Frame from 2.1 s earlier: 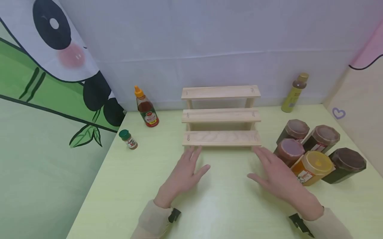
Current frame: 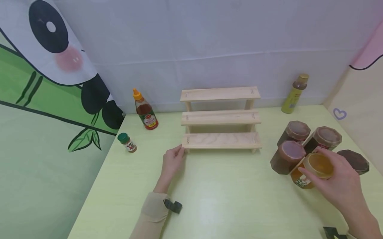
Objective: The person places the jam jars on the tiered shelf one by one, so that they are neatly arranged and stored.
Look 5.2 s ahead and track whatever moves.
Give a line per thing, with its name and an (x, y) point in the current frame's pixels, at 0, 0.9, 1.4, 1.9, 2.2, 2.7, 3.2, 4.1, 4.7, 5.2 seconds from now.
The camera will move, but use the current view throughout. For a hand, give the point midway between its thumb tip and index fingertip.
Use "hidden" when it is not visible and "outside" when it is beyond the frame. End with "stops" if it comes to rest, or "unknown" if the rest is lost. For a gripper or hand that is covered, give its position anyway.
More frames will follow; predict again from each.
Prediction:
yellow jam jar: (312, 171) (312, 171) (312, 171) (312, 170) (311, 170) (312, 170) (312, 170) (309, 174) (294, 168) (277, 155)
right hand: (302, 161) (313, 164) (311, 168) (310, 171) (308, 172) (306, 171) (307, 171) (305, 176) (290, 169) (272, 157)

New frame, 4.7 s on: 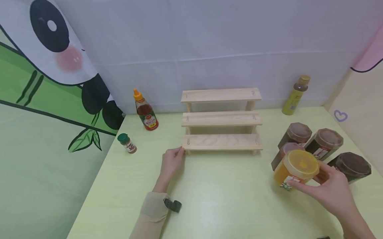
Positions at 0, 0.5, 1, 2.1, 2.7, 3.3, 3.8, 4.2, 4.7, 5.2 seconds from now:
yellow jam jar: (296, 170) (280, 158) (257, 141) (216, 114) (204, 108) (201, 108) stops
right hand: (292, 170) (274, 159) (249, 141) (210, 113) (197, 108) (193, 108) (193, 107) (202, 113) (218, 125) (235, 136)

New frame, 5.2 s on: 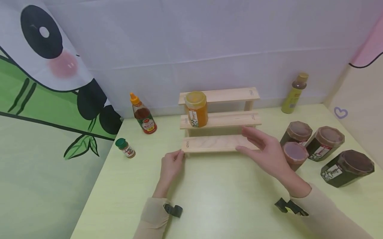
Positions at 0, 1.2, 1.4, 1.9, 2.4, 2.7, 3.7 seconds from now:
right hand: (235, 138) (301, 145) (312, 146) (334, 147) (356, 153) (358, 158) (333, 166)

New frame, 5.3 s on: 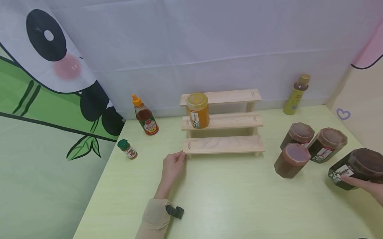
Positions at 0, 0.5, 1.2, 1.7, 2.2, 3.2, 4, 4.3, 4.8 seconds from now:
dark purple jam jar: (357, 169) (351, 159) (339, 140) (302, 126) (269, 119) (248, 108) (244, 107) stops

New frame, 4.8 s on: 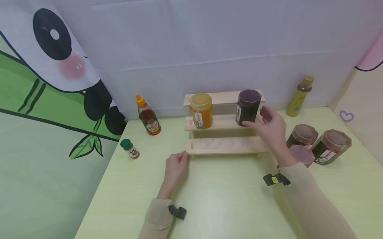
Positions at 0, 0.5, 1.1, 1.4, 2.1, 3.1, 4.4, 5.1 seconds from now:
red jam jar with pinkish lid: (302, 157) (302, 157) (302, 157) (302, 157) (302, 157) (295, 162) (285, 157) (261, 151)
right hand: (247, 114) (251, 125) (272, 142) (283, 147) (294, 154) (287, 167) (279, 157) (253, 151)

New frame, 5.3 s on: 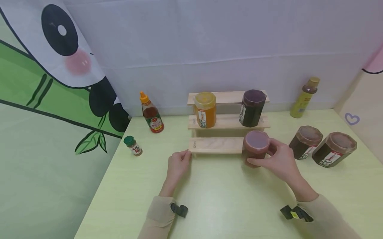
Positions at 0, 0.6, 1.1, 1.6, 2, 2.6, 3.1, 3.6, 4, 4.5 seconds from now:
red jam jar with pinkish lid: (256, 149) (228, 140) (214, 136) (209, 136) stops
right hand: (247, 150) (221, 140) (208, 137) (203, 136) (201, 136) (208, 140) (225, 145) (249, 146) (281, 144) (316, 145)

